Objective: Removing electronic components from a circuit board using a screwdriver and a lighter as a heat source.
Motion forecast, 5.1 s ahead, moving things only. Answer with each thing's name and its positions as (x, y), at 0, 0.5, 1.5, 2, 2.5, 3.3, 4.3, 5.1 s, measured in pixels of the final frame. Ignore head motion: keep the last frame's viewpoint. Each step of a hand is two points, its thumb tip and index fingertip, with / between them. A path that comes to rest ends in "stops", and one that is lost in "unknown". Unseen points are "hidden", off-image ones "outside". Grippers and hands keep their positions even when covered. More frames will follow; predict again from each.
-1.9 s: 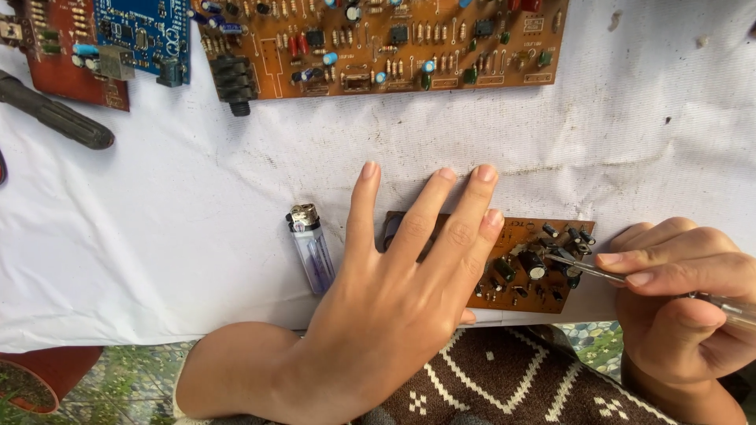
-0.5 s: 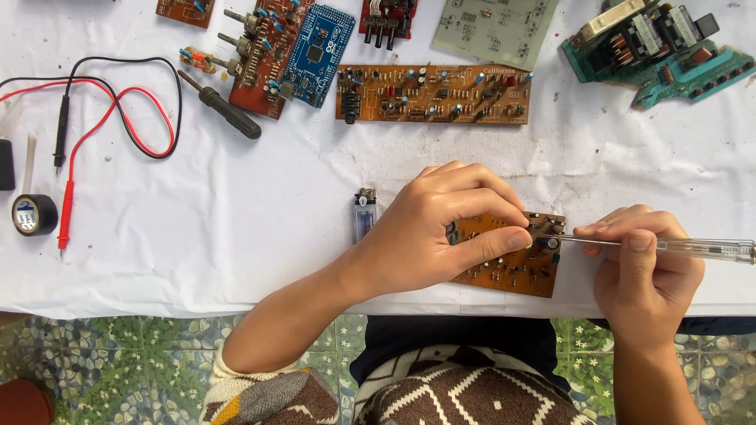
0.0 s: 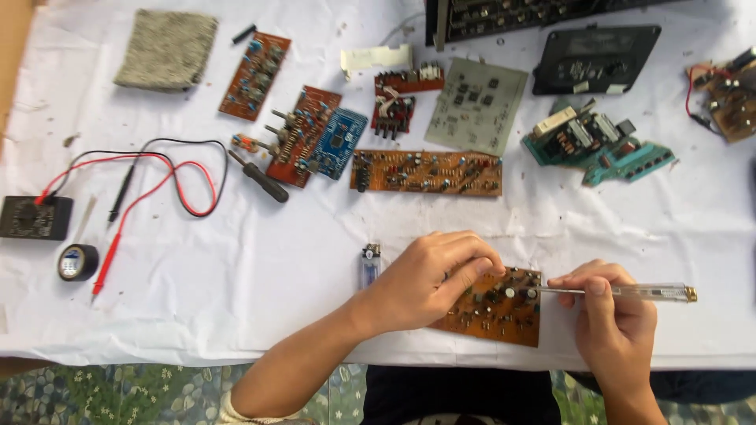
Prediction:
clear-handled tester screwdriver with gold cap: (619, 292) (616, 289) (610, 289) (643, 353) (572, 330) (572, 355) (548, 352) (573, 369)
left hand: (488, 263)/(501, 272) (462, 280)/(447, 302) (461, 286)/(452, 302) (473, 280)/(481, 282) (485, 308)/(494, 304) (491, 323)/(484, 330) (492, 346)/(483, 327) (491, 363)/(479, 342)
right hand: (594, 275)/(563, 290) (596, 270)/(563, 289) (598, 272)/(567, 283) (690, 319)/(661, 329) (511, 319)/(528, 310) (501, 350)/(525, 333) (498, 339)/(512, 342) (514, 346)/(516, 337)

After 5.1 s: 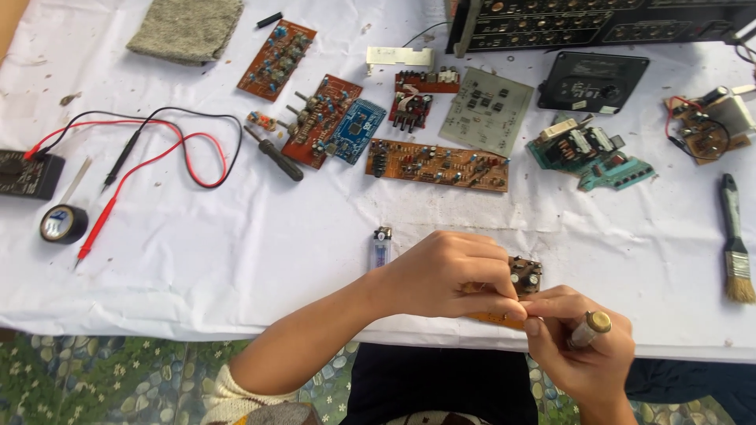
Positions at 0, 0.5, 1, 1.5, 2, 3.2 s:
clear-handled tester screwdriver with gold cap: (582, 335) (577, 335) (581, 323) (589, 319) (559, 336) (600, 239)
left hand: (521, 317)/(506, 303) (511, 317)/(493, 302) (510, 303)/(491, 296) (508, 319)/(489, 308) (498, 356)/(475, 313) (513, 314)/(523, 249)
right hand: (528, 317)/(529, 309) (521, 318)/(522, 310) (519, 305)/(527, 293) (538, 315)/(536, 312) (519, 348)/(518, 348) (603, 221)/(590, 229)

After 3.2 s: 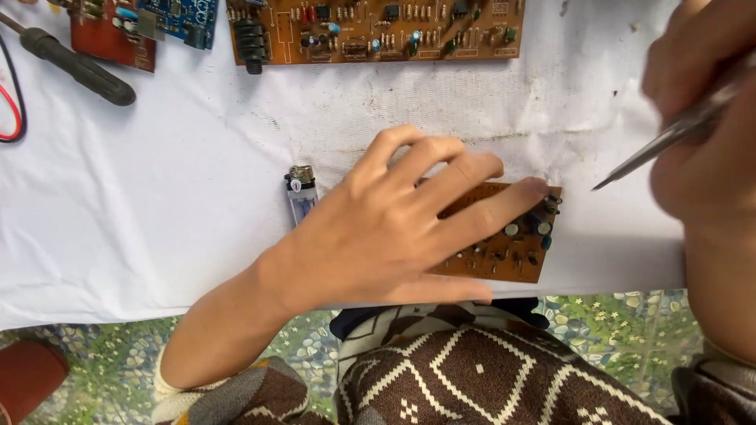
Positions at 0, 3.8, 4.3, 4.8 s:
clear-handled tester screwdriver with gold cap: (697, 120) hidden (687, 261) (575, 232)
left hand: (496, 297)/(527, 191) (410, 211)/(403, 177) (418, 212)/(408, 182) (408, 214)/(404, 189)

